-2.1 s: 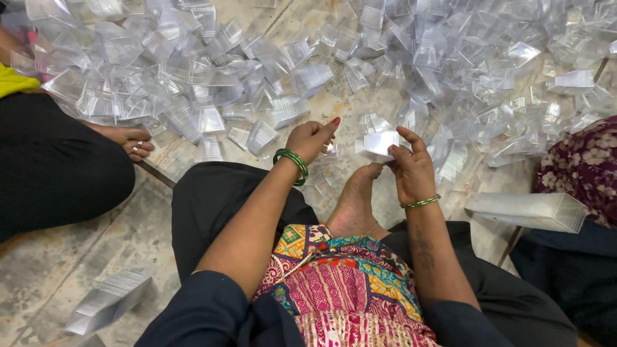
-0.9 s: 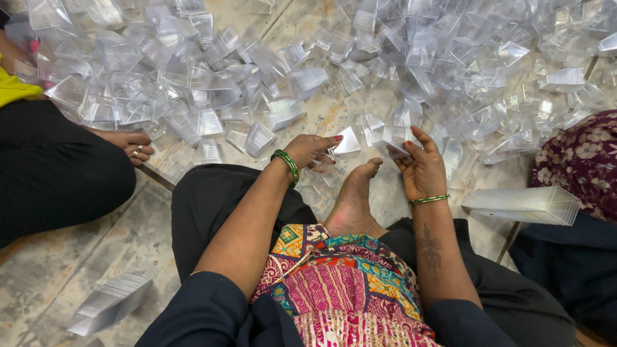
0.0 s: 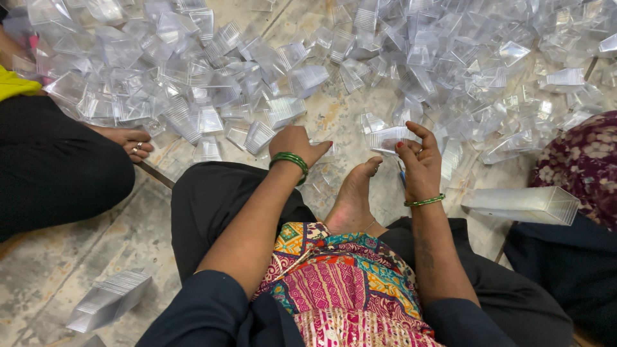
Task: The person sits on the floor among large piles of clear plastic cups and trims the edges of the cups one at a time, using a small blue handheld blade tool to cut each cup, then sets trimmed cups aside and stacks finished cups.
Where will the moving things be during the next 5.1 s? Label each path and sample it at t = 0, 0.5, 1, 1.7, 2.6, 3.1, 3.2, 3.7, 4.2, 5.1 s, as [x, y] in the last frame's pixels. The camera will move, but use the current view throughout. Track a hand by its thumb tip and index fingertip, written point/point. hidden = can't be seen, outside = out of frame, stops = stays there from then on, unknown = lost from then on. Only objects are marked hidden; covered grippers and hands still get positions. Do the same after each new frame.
short stack of clear plastic cups: [389, 139] [384, 144] [355, 137] [301, 143] [101, 78] [83, 66] [96, 66] outside outside outside
clear plastic cup: hidden hidden hidden hidden [58, 102] [19, 81] [28, 77] outside outside outside
left hand: [331, 144]/[303, 143] [334, 145]/[303, 142] [319, 136]/[316, 137] [283, 150]/[283, 148] [66, 82]/[107, 96] outside/[53, 80] [2, 65]/[59, 82] outside outside outside
right hand: [397, 144]/[409, 120] [392, 155]/[403, 128] [361, 147]/[370, 117] [309, 156]/[315, 121] [101, 85]/[119, 50] [77, 69]/[102, 31] [99, 68]/[124, 36] outside/[29, 26] outside unknown

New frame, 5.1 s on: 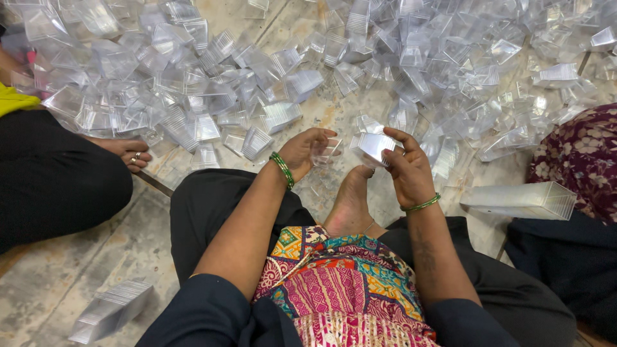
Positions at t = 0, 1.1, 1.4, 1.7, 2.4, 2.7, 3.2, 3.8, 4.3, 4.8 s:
short stack of clear plastic cups: [374, 147] [399, 159] [361, 137] [282, 123] outside [7, 28] outside [102, 125] [136, 154] [152, 144]
clear plastic cup: [326, 150] [352, 160] [307, 168] hidden hidden hidden hidden hidden hidden hidden
left hand: [326, 132]/[336, 134] [357, 146]/[354, 141] [315, 136]/[282, 123] [268, 114]/[236, 96] outside outside/[56, 17] outside [83, 104]/[102, 105] [127, 139]/[141, 139] [145, 131]/[155, 135]
right hand: [386, 154]/[388, 132] [408, 164]/[407, 142] [373, 146]/[374, 121] [290, 124]/[292, 102] outside outside outside [113, 186]/[118, 158] [144, 195]/[144, 173] [152, 179]/[159, 162]

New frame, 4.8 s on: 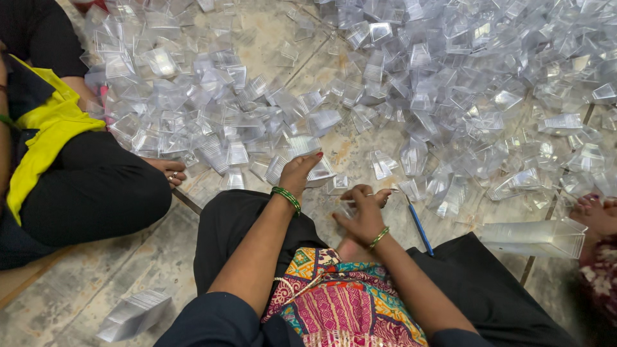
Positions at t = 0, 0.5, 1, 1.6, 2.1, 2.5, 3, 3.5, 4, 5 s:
short stack of clear plastic cups: [319, 170] [349, 172] [363, 176] [351, 172] [349, 170] [340, 169] [344, 174] [348, 180] [350, 189] [351, 195]
clear plastic cup: hidden hidden hidden hidden hidden [360, 174] [386, 164] [372, 177] [375, 184] [388, 178]
left hand: [319, 153]/[320, 159] [358, 157]/[356, 158] [376, 167]/[367, 165] [359, 152]/[363, 154] [357, 149]/[356, 152] [348, 150]/[345, 148] [354, 157]/[352, 152] [360, 168]/[358, 163] [364, 179]/[361, 173] [365, 187]/[364, 182]
right hand: [328, 212]/[338, 192] [389, 160]/[379, 162] [377, 162]/[363, 168] [364, 159]/[380, 137] [347, 178]/[358, 161] [347, 175]/[359, 155] [381, 163]/[379, 152] [370, 169]/[364, 158] [376, 177]/[365, 171] [409, 159]/[384, 164]

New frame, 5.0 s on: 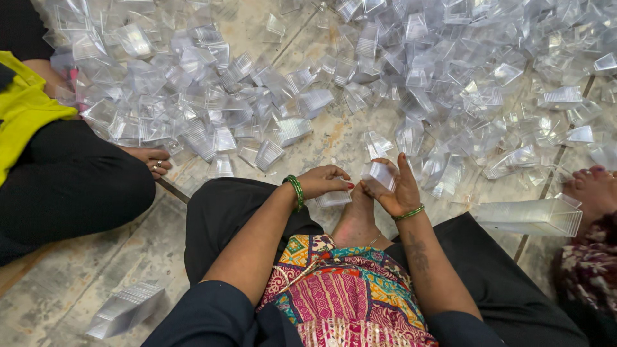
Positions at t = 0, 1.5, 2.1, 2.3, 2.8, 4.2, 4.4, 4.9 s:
short stack of clear plastic cups: [335, 198] [333, 196] [333, 199] [335, 198] [336, 194] [325, 182] [327, 189] [323, 192]
clear plastic cup: [380, 175] [371, 173] [364, 179] [369, 179] [374, 175] [388, 168] [377, 176] [356, 207]
left hand: [351, 187]/[351, 180] [354, 180]/[349, 187] [353, 181]/[352, 190] [351, 175]/[354, 184] [350, 170]/[358, 184] [320, 146]/[339, 172] [339, 158]/[341, 176] [339, 165]/[331, 181]
right hand: [405, 150]/[373, 157] [403, 154]/[375, 153] [378, 165]/[363, 162] [384, 163]/[367, 163] [390, 160]/[375, 160] [412, 155]/[390, 152] [388, 163]/[373, 160] [357, 208]/[342, 194]

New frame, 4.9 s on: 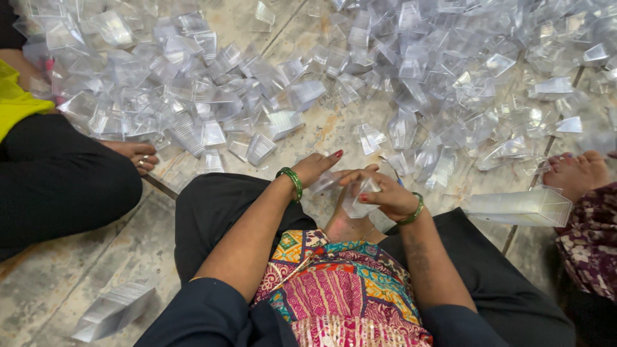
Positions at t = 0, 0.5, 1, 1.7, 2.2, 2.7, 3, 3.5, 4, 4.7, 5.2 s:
clear plastic cup: [360, 198] [363, 195] [381, 174] [368, 178] [359, 180] [349, 188] [358, 183] [358, 189] [388, 173] [381, 179] [390, 175]
left hand: [339, 154]/[330, 171] [348, 165]/[336, 177] [339, 151]/[332, 168] [318, 136]/[310, 137] [323, 144]/[305, 135] [335, 153]/[325, 148] [334, 154]/[329, 150] [332, 164]/[329, 138] [329, 161]/[333, 133] [284, 112]/[309, 119] [316, 142]/[310, 129]
right hand: [362, 199]/[344, 184] [361, 199]/[345, 182] [387, 172]/[374, 159] [311, 210]/[312, 187] [342, 185]/[345, 167] [344, 190]/[339, 173] [357, 183]/[349, 166] [362, 188]/[348, 168] [404, 165]/[370, 147] [391, 175]/[364, 152] [404, 169]/[375, 147]

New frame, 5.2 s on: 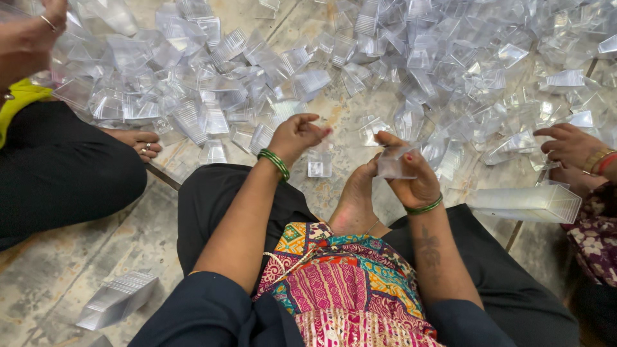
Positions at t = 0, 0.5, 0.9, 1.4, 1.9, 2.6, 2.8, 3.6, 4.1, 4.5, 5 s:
clear plastic cup: [396, 163] [405, 163] [412, 162] [359, 179] [373, 162] outside hidden hidden hidden hidden hidden
left hand: [324, 130]/[317, 118] [343, 171]/[330, 142] [328, 179]/[320, 149] [331, 154]/[331, 140] [339, 169]/[346, 155] [324, 196]/[328, 171] [328, 198]/[330, 176] [326, 193]/[321, 164] [324, 186]/[318, 159] [323, 169]/[316, 151] [337, 163]/[330, 147]
right hand: [410, 157]/[382, 135] [422, 157]/[392, 132] [431, 157]/[402, 130] [364, 174]/[348, 161] [389, 148]/[374, 142] [606, 191]/outside [547, 183]/[590, 180] [569, 178]/[616, 171] [493, 164]/[528, 151] [382, 143]/[411, 108] [403, 25]/outside

